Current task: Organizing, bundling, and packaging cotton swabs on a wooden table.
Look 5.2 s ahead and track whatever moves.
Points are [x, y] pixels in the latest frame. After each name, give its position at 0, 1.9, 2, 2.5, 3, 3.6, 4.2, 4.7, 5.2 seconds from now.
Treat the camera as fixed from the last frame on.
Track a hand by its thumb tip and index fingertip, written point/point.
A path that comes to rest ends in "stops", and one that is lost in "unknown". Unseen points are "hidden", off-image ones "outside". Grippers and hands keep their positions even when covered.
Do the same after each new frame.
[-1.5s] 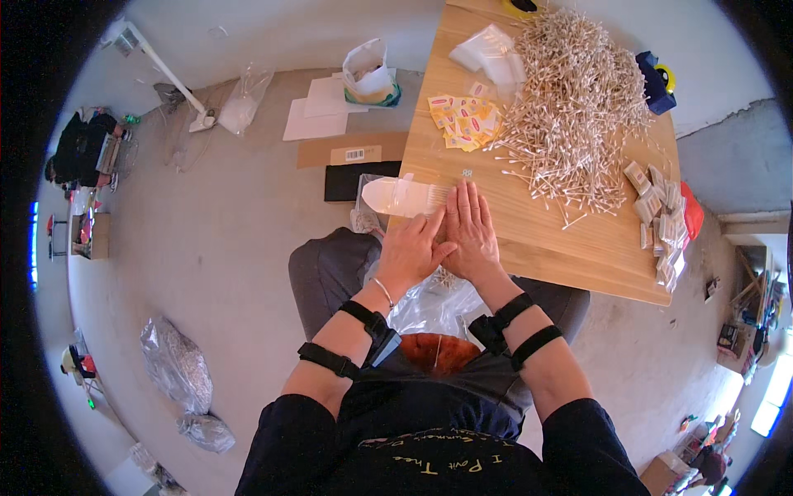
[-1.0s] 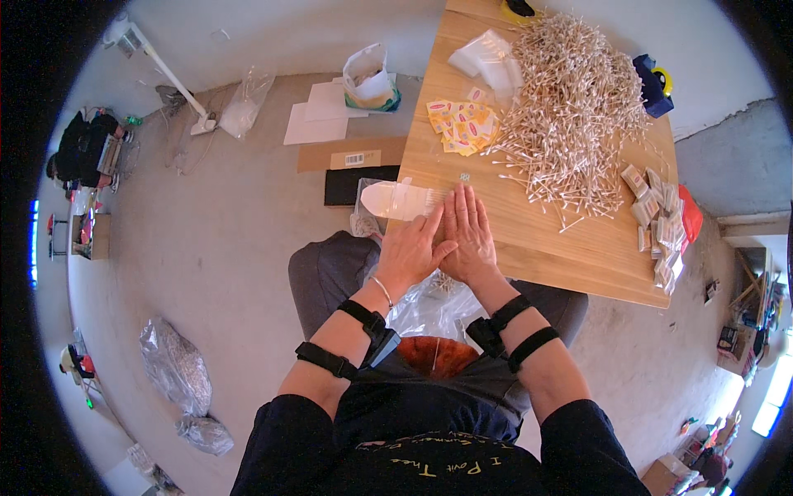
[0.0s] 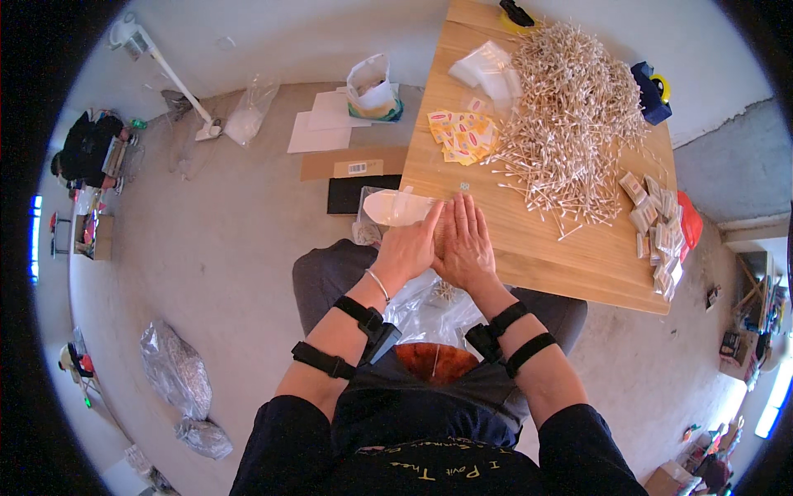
bundle of cotton swabs: [446, 213] [434, 219] [434, 218] [432, 218] [431, 218] [426, 217] [405, 213] [391, 211] [386, 210]
left hand: [433, 234]/[435, 198] [405, 199]/[418, 181] [407, 200]/[420, 183] [404, 201]/[411, 181] [405, 200]/[415, 182] [412, 201]/[411, 175] [386, 224]/[394, 190] [377, 202]/[376, 178] [369, 188]/[390, 207]
right hand: [432, 243]/[452, 202] [417, 244]/[440, 210] [418, 242]/[442, 209] [420, 244]/[442, 210] [418, 247]/[439, 210] [413, 246]/[435, 210] [404, 244]/[425, 203] [384, 243]/[408, 198] [373, 239]/[399, 195]

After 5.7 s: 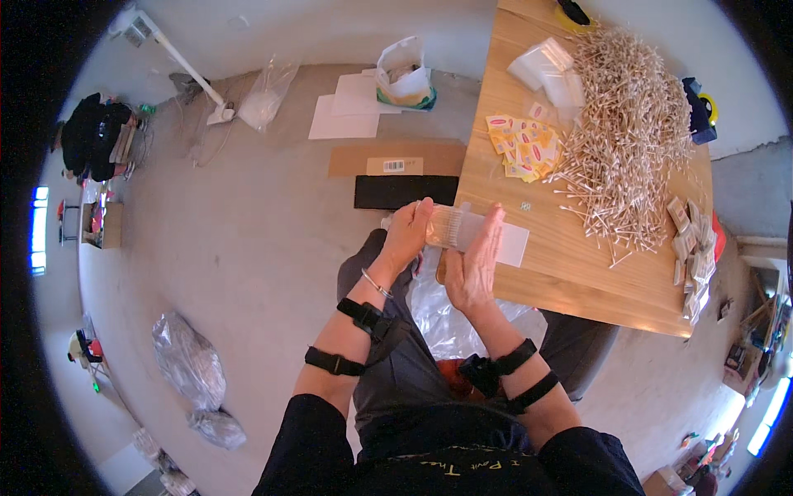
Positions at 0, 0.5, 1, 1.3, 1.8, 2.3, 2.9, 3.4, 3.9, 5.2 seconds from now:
yellow paper label: hidden hidden hidden hidden [550, 166] [470, 232] [463, 229] [451, 225] [444, 226] [444, 225]
left hand: [429, 199]/[434, 220] [430, 199]/[428, 224] [426, 203]/[422, 225] [428, 203]/[421, 225] [428, 201]/[421, 225] [431, 200]/[431, 221] [432, 200]/[433, 219] [434, 200]/[432, 220] [435, 198]/[433, 219] [504, 259]/[513, 234]
right hand: [444, 249]/[483, 209] [426, 263]/[465, 222] [473, 220]/[498, 188] [528, 164]/[547, 149] [542, 161]/[544, 169] [478, 222]/[482, 236] [471, 223]/[477, 234] [464, 222]/[468, 233] [457, 221]/[460, 232] [562, 241]/[585, 219]

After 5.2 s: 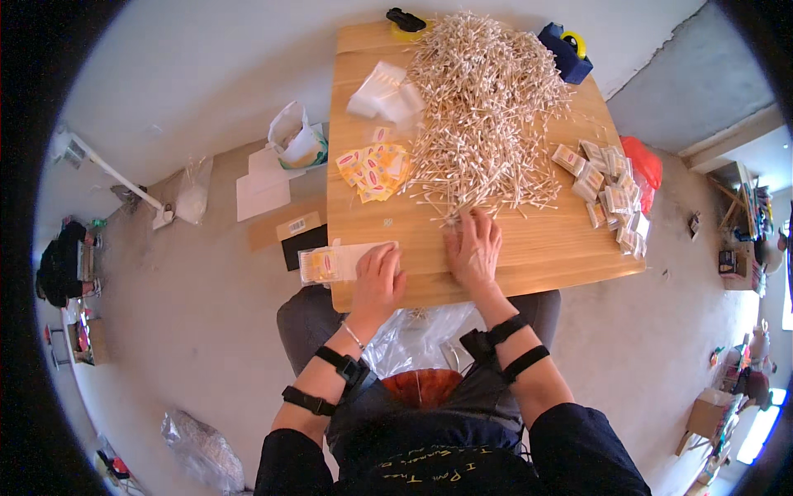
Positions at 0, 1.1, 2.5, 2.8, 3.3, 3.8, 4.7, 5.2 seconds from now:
bunch of cotton swabs: [461, 215] [448, 226] [417, 255] [409, 255] stops
right hand: [451, 236]/[465, 208] [462, 233]/[464, 210] [430, 242]/[426, 233] [423, 253]/[421, 245] [419, 244]/[414, 238] [418, 217]/[418, 213] [420, 309]/[419, 303] [445, 263]/[447, 253]

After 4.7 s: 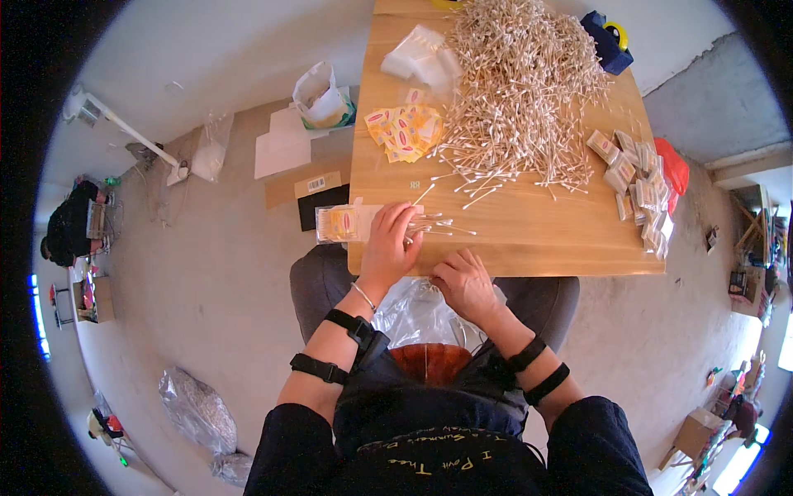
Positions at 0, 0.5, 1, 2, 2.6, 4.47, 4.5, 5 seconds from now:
bunch of cotton swabs: [432, 224] [430, 226] [415, 222] [422, 216] [415, 217] [400, 221] stops
left hand: [417, 235]/[415, 208] [417, 234]/[412, 205] [407, 231]/[397, 198] [397, 222]/[399, 201] [379, 221]/[380, 192] [372, 214]/[368, 192] [372, 214]/[367, 192] [383, 217]/[376, 193]
right hand: [436, 280]/[436, 275] [467, 236]/[470, 225] [444, 226]/[444, 218] [443, 221]/[444, 214] [447, 212]/[447, 207] [411, 231]/[411, 225] [411, 230]/[411, 224] [414, 214]/[414, 206]

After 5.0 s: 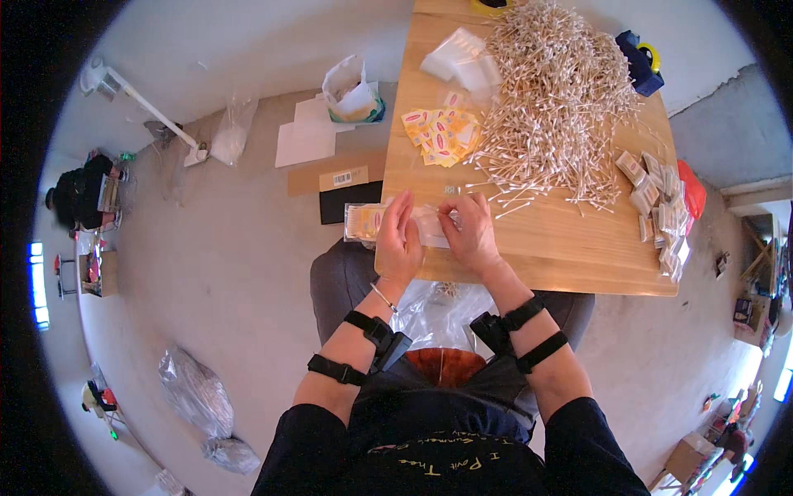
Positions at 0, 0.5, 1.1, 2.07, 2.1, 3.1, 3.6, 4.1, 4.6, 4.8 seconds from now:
single cotton swab: [451, 217] [449, 190] [446, 269] hidden hidden hidden hidden hidden hidden hidden
left hand: [412, 219]/[406, 194] [421, 205]/[419, 186] [441, 257]/[440, 252] [427, 248]/[429, 233] [428, 247]/[429, 230] [437, 246]/[428, 210] [438, 246]/[418, 204] stops
right hand: [443, 218]/[444, 210] [451, 194]/[454, 188] [451, 276]/[451, 272] [461, 244]/[464, 240] [458, 244]/[461, 238] [456, 225]/[456, 218] [474, 224]/[475, 218] [464, 226]/[464, 214] [455, 222]/[451, 211] [463, 207]/[460, 198]

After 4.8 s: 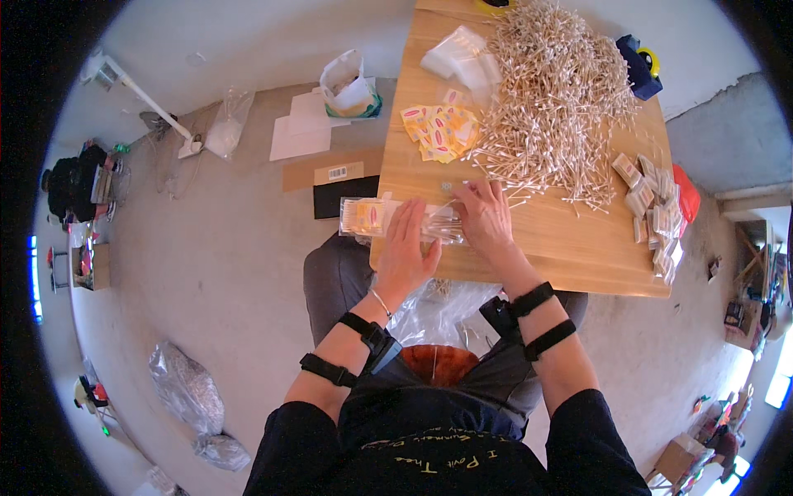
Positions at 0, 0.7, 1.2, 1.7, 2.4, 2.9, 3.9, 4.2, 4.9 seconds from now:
left hand: [435, 240]/[419, 201] [412, 233]/[408, 199] [406, 228]/[403, 198] [414, 217]/[409, 190] [397, 215]/[406, 188] stops
right hand: [461, 204]/[459, 195] [432, 249]/[445, 208] [427, 253]/[443, 210] [467, 221]/[475, 194] [454, 213]/[457, 187] [445, 221]/[448, 195] [407, 276]/[425, 225] unknown

